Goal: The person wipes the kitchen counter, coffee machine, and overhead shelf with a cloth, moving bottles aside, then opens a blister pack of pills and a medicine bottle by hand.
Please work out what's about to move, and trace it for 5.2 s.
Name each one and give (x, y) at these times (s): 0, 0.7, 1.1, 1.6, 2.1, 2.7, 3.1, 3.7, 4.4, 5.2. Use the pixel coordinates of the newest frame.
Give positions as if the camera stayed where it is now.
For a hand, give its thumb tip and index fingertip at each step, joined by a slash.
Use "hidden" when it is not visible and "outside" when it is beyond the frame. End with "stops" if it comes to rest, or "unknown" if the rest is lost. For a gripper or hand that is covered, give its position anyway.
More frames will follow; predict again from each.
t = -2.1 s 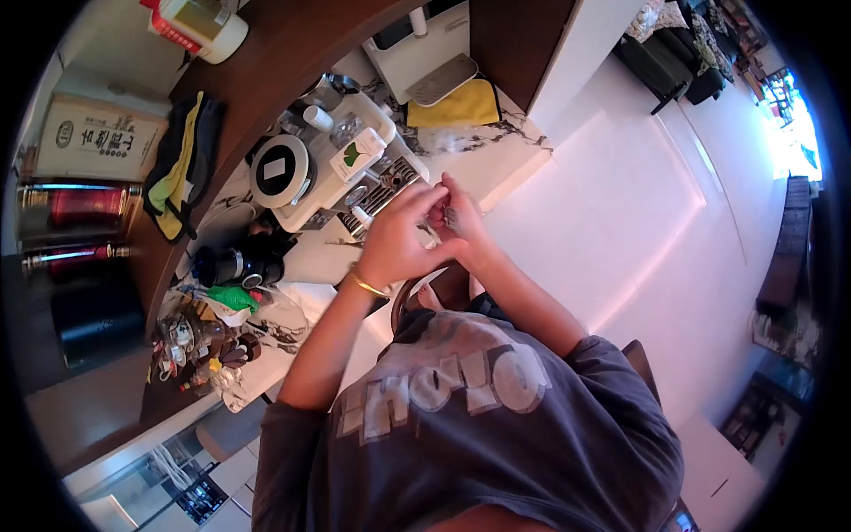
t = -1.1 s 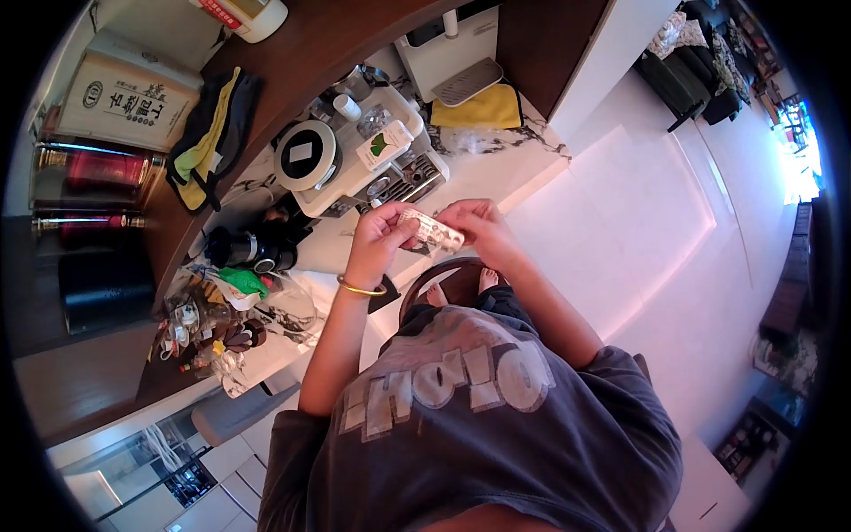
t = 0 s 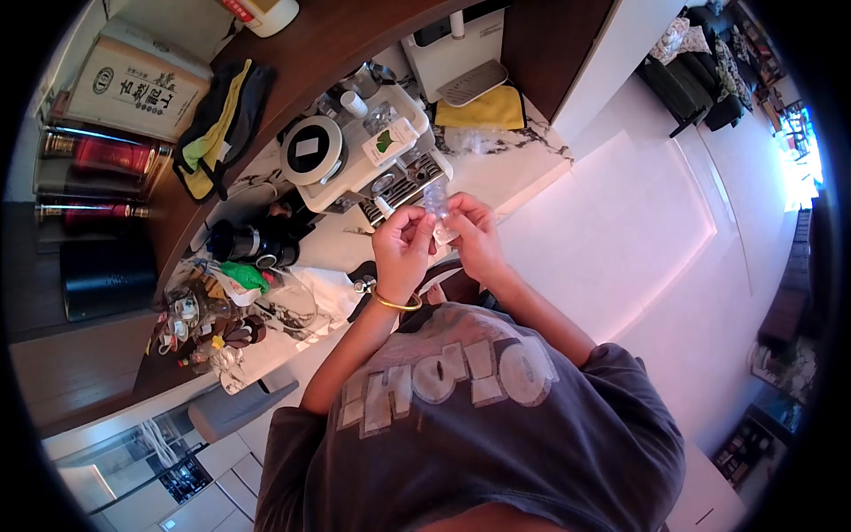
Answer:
silver pill blister pack: (439, 213) (451, 211) (437, 200) (451, 214) (455, 214) (418, 195) (381, 135) hidden hidden (384, 128)
white medicine bottle with red label: (355, 105) (355, 105) (355, 105) (355, 105) (355, 105) (355, 105) (355, 105) (355, 105) (356, 99) (416, 174)
white medicine bottle cap: (348, 98) (348, 98) (348, 98) (348, 98) (348, 98) (348, 98) (348, 98) (348, 98) (380, 119) (433, 158)
left hand: (435, 217)/(432, 222) (446, 213)/(443, 216) (428, 210)/(433, 205) (449, 226)/(447, 228) (454, 231)/(453, 232) (420, 195)/(418, 198) (373, 135)/(371, 126) (394, 143)/(392, 133) (353, 106)/(345, 80) (432, 185)/(410, 147)
right hand: (444, 220)/(439, 214) (464, 201)/(446, 197) (452, 211)/(451, 207) (457, 219)/(452, 213) (463, 215)/(463, 216) (468, 193)/(453, 210) (420, 170)/(414, 175) (424, 156)/(416, 158) (431, 162)/(425, 172) (423, 162)/(428, 171)

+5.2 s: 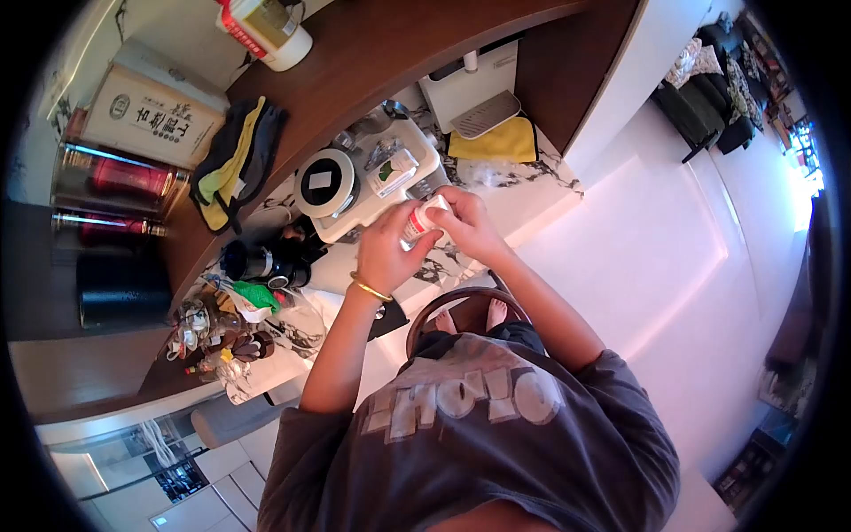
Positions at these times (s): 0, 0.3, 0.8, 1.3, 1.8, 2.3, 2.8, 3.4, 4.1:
white medicine bottle with red label: (422, 221) (419, 247) (414, 274) (417, 270) (415, 260) (411, 257) (420, 271) (417, 270) (414, 267)
white medicine bottle cap: (439, 205) (443, 226) (442, 247) (443, 238) (437, 246) (453, 230) (461, 213) stops
left hand: (436, 232)/(416, 196) (440, 252)/(425, 220) (410, 277)/(425, 251) (399, 273)/(393, 232) (430, 269)/(413, 250) (413, 253)/(433, 256) (434, 278)/(415, 257) (434, 275)/(414, 262) (435, 271)/(416, 258)
right hand: (429, 209)/(434, 216) (422, 221)/(431, 219) (425, 245)/(429, 245) (426, 234)/(427, 238) (428, 233)/(429, 240) (439, 221)/(436, 228) (475, 190)/(451, 211) (470, 195)/(447, 214) (470, 196)/(448, 214)

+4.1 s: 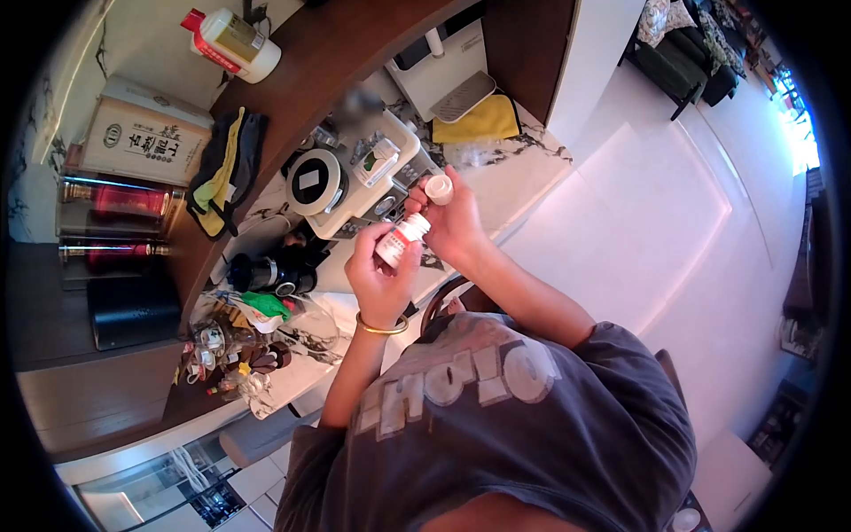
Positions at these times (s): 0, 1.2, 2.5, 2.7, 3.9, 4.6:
white medicine bottle with red label: (400, 239) (410, 238) (410, 245) (416, 246) (429, 239) (437, 212)
white medicine bottle cap: (439, 189) (431, 191) (439, 228) (440, 228) (448, 226) (455, 196)
left hand: (420, 240)/(401, 230) (420, 244)/(405, 229) (420, 252)/(411, 225) (419, 249)/(418, 232) (440, 242)/(425, 221) (449, 222)/(437, 201)
right hand: (447, 167)/(428, 185) (442, 163)/(420, 188) (440, 207)/(439, 217) (443, 207)/(442, 215) (446, 208)/(437, 224) (448, 194)/(452, 203)

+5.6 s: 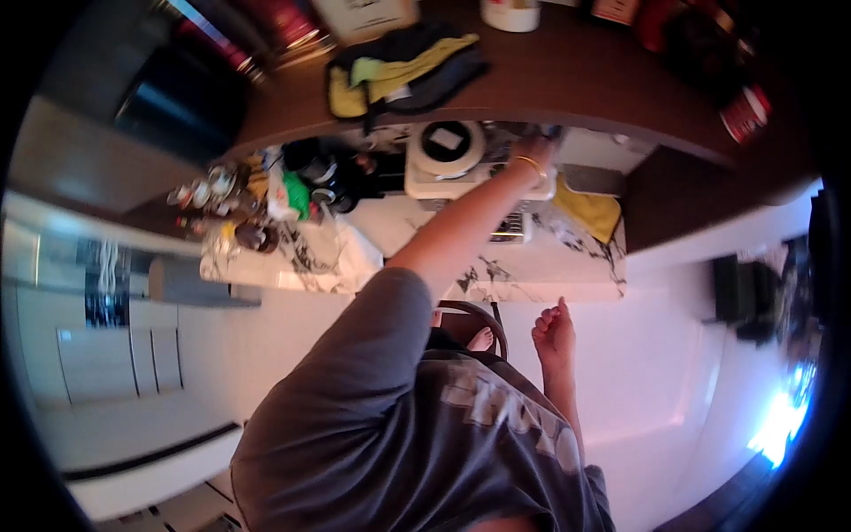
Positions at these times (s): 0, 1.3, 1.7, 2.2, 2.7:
small clear drinking glass: hidden hidden (221, 209) (239, 209) (242, 213)
left hand: (545, 156)/(543, 154) (308, 267)/(301, 254) (213, 226)/(212, 227) (237, 218)/(239, 204) (239, 219)/(239, 219)
right hand: (563, 299)/(556, 315) (456, 284)/(464, 300) (385, 289)/(387, 297) (386, 295)/(389, 304) (397, 297)/(393, 305)

